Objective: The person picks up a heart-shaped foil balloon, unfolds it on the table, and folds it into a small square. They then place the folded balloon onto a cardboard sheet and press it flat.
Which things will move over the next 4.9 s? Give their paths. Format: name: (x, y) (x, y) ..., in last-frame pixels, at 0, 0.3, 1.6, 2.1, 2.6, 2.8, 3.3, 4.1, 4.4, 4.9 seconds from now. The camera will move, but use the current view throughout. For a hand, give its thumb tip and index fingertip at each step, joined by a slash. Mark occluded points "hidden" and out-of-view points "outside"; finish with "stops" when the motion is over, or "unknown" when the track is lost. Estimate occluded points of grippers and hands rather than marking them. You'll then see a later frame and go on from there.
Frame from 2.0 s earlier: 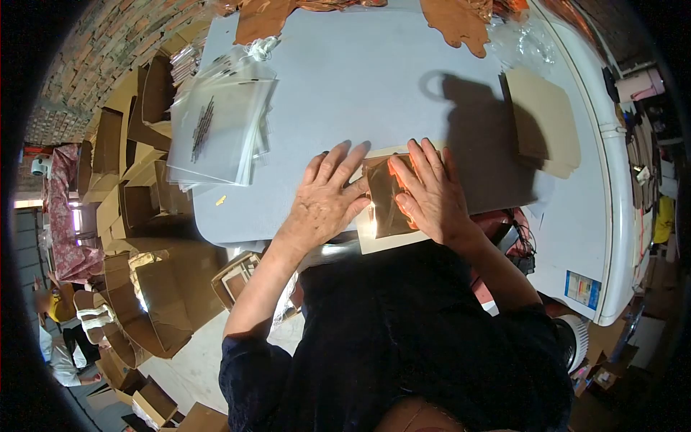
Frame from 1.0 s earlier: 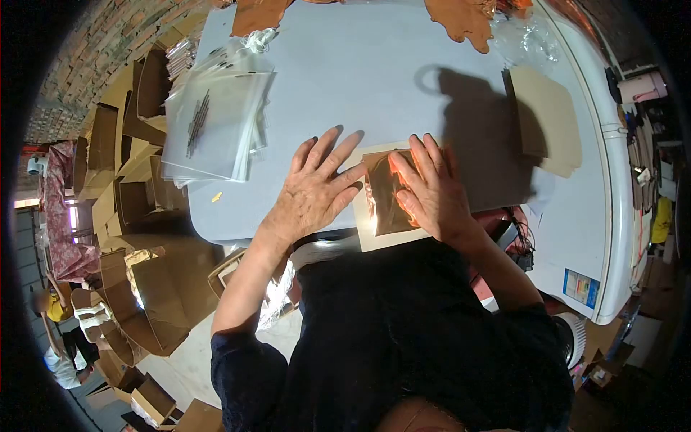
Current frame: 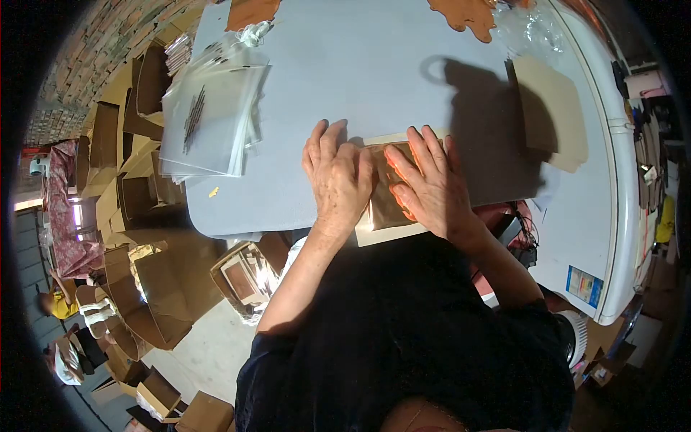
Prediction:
left hand: (364, 154)/(357, 153) (368, 155)/(358, 142) (401, 183)/(400, 139) (350, 207)/(352, 180) (363, 216)/(362, 178) (362, 214)/(365, 177) (365, 216)/(373, 175) (373, 232)/(372, 191) (372, 248)/(374, 209) (372, 253)/(386, 234)
right hand: (399, 187)/(392, 149) (397, 187)/(392, 149) (387, 170)/(391, 127) (373, 180)/(369, 144) (373, 181)/(365, 144) (372, 182)/(364, 144) (371, 184)/(362, 144) (367, 192)/(362, 156) stops

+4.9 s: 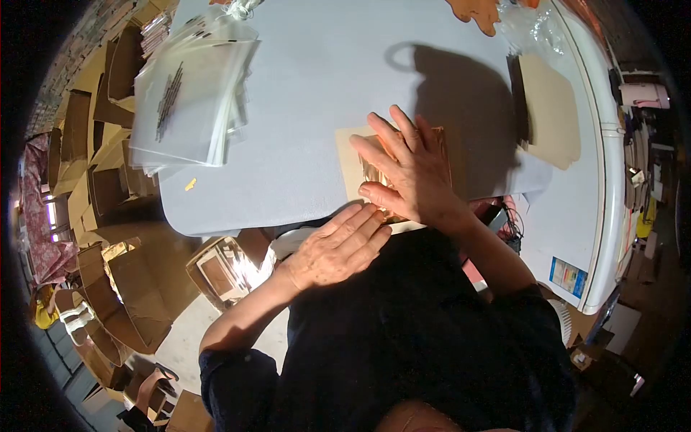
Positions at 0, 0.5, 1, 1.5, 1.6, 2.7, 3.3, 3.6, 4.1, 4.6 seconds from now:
folded copper foil balloon: (404, 176) (404, 176) (406, 177) (406, 178) (406, 177) (413, 175) (407, 128) (415, 126) (411, 121) (408, 123)
tan cardboard sheet: (402, 179) (402, 179) (402, 179) (402, 179) (402, 179) (411, 178) (401, 131) stops
left hand: (369, 249)/(387, 230) (362, 232)/(372, 211) (359, 186)/(364, 161) (375, 183)/(367, 141) (374, 183)/(363, 141) (371, 179)/(367, 141) (354, 126)/(358, 90) unknown
right hand: (365, 188)/(359, 142) (368, 193)/(360, 141) (364, 197)/(366, 134) (359, 203)/(368, 132) (358, 205)/(368, 131) (410, 231)/(387, 240) (393, 186)/(369, 194) (385, 213)/(383, 185) (357, 210)/(361, 161) (422, 169)/(446, 131)

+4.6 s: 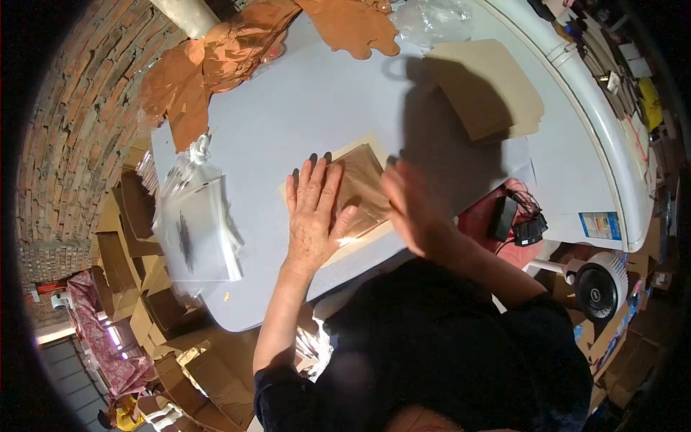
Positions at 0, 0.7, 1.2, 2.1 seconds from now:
left hand: (357, 206)/(337, 167) (376, 229)/(352, 173) (375, 227)/(351, 170) (373, 220)/(350, 168)
right hand: (383, 223)/(382, 184) (380, 190)/(378, 153) (383, 179)/(377, 146) (386, 188)/(372, 157)

